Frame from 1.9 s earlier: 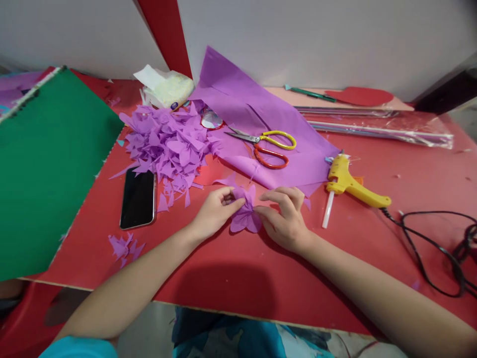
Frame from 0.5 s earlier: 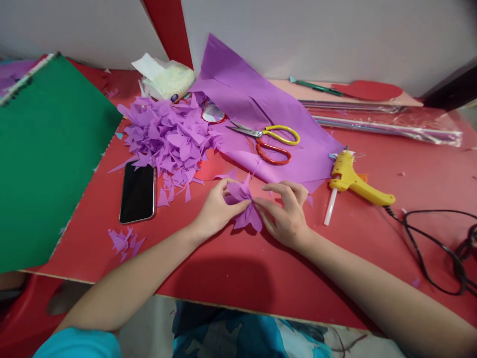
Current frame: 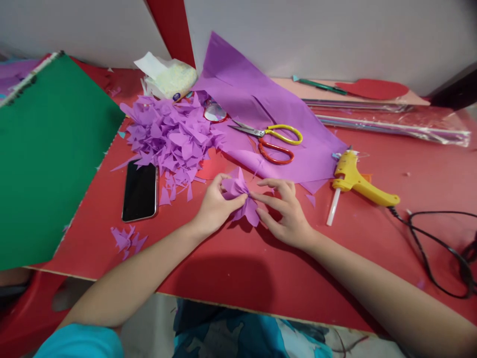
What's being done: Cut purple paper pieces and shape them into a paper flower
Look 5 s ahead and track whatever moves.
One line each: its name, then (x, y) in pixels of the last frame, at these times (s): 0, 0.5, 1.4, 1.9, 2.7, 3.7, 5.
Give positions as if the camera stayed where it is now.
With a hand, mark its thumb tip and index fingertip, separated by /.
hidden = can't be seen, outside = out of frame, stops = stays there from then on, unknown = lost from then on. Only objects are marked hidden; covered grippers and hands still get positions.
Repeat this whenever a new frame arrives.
left hand: (248, 195)/(235, 185) (247, 194)/(236, 185) (247, 189)/(232, 184) (244, 187)/(230, 181) stops
right hand: (260, 206)/(249, 196) (259, 207)/(247, 193) (258, 210)/(246, 189) (258, 216)/(245, 185) (269, 192)/(270, 198) (265, 197)/(265, 198) (264, 199)/(271, 209)

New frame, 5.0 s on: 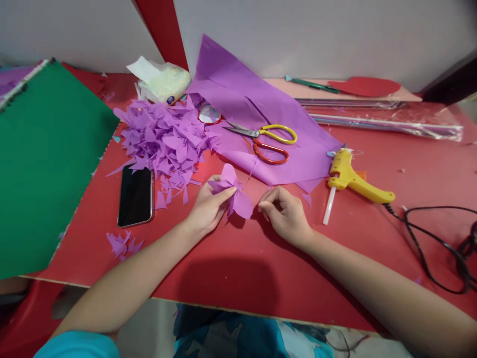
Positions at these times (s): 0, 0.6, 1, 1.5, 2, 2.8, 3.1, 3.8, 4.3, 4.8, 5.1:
purple paper flower: (233, 192) (231, 190) (231, 189) (232, 189) (232, 190) (233, 191) (238, 198) (241, 202) (242, 207) stops
left hand: (239, 188)/(227, 183) (238, 186)/(229, 186) (237, 186)/(230, 185) (237, 186)/(229, 185) (238, 186)/(230, 187) (238, 187)/(225, 182) (243, 194)/(228, 188) (246, 200)/(234, 188) (251, 205)/(240, 195) (249, 203)/(247, 192) (249, 202)/(247, 193)
right hand: (259, 200)/(267, 210) (249, 235)/(252, 243) (249, 237)/(253, 240) (250, 236)/(258, 241) (242, 245)/(257, 244) (259, 206)/(258, 211) (264, 197)/(266, 206) (258, 202)/(251, 201) (253, 204)/(251, 205) (255, 205)/(253, 206) (257, 202)/(256, 203)

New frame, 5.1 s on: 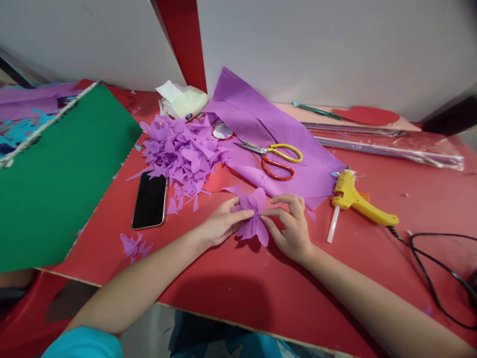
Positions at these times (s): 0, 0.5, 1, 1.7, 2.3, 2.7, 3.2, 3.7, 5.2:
purple paper flower: (253, 217) (250, 215) (246, 209) (252, 211) (253, 207) (251, 205) (253, 209) (252, 214) (248, 196)
left hand: (257, 213)/(255, 205) (259, 218)/(252, 207) (254, 210)/(246, 202) (244, 214)/(249, 191) (255, 221)/(257, 226) (255, 229)/(263, 234) (255, 229)/(262, 233) (241, 200)/(240, 203) (250, 204)/(244, 197)
right hand: (264, 214)/(263, 215) (266, 212)/(261, 211) (271, 215)/(267, 222) (266, 214)/(263, 217) (268, 225)/(267, 236) (271, 227)/(267, 236) (267, 225)/(267, 232) (277, 217)/(267, 221) (285, 200)/(282, 217)

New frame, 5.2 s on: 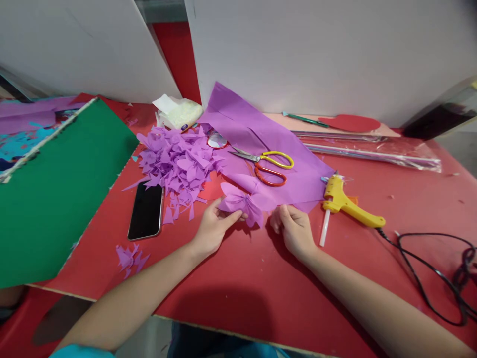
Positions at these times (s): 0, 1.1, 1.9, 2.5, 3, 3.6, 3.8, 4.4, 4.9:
purple paper flower: (242, 204) (254, 219) (249, 224) (248, 228) (249, 227) (247, 224) (248, 225) (248, 230) (248, 229)
left hand: (244, 211)/(238, 205) (257, 231)/(245, 205) (245, 217)/(244, 208) (246, 223)/(243, 219) (248, 220)/(243, 214) (252, 228)/(248, 218) (252, 230)/(249, 220) (254, 229)/(248, 221) (255, 227)/(248, 219)
right hand: (277, 207)/(276, 223) (264, 220)/(266, 210) (263, 213)/(264, 218) (255, 231)/(253, 228) (258, 225)/(255, 228) (259, 223)/(256, 225) (259, 223)/(256, 226) (256, 226)/(256, 227) (259, 226)/(258, 230)

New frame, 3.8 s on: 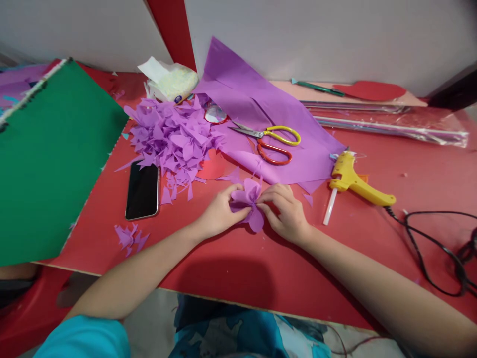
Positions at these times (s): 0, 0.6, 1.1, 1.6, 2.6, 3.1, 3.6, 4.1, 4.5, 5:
purple paper flower: (249, 204) (249, 209) (248, 209) (244, 194) (244, 199) (254, 212) (250, 204) (246, 197) (240, 183) (210, 158)
left hand: (253, 209)/(250, 199) (255, 208)/(249, 200) (257, 206)/(249, 198) (250, 196)/(243, 188) (246, 198)/(241, 187) (248, 213)/(250, 219) (243, 199)/(247, 190) (232, 178)/(236, 178) (238, 187)/(229, 172) (211, 164)/(196, 142)
right hand: (260, 202)/(258, 205) (257, 206)/(258, 206) (260, 205)/(259, 209) (262, 196)/(259, 199) (263, 196)/(260, 204) (259, 205)/(257, 209) (261, 201)/(260, 203) (260, 199)/(258, 201) (264, 194)/(262, 193) (261, 198)/(260, 202)

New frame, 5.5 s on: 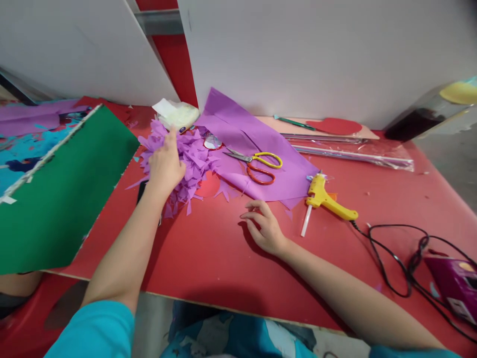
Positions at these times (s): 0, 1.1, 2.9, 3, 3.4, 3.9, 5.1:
scissors with yellow and red handles: (253, 163) (253, 163) (252, 163) (252, 163) (258, 163) (304, 125) (283, 144)
long purple paper strip: (243, 173) (243, 173) (243, 173) (243, 173) (244, 169) (247, 156) (227, 153)
left hand: (187, 157)/(171, 126) (237, 219)/(236, 225) (220, 183)/(222, 172) (224, 176)/(220, 165) (232, 169)/(231, 169) (234, 144)/(233, 130) (205, 136)/(200, 108)
right hand: (249, 220)/(241, 220) (244, 222)/(242, 228) (262, 174)/(256, 161) (262, 174)/(256, 159) (262, 173)/(265, 160) (295, 131)/(310, 133) (274, 162)/(275, 168)

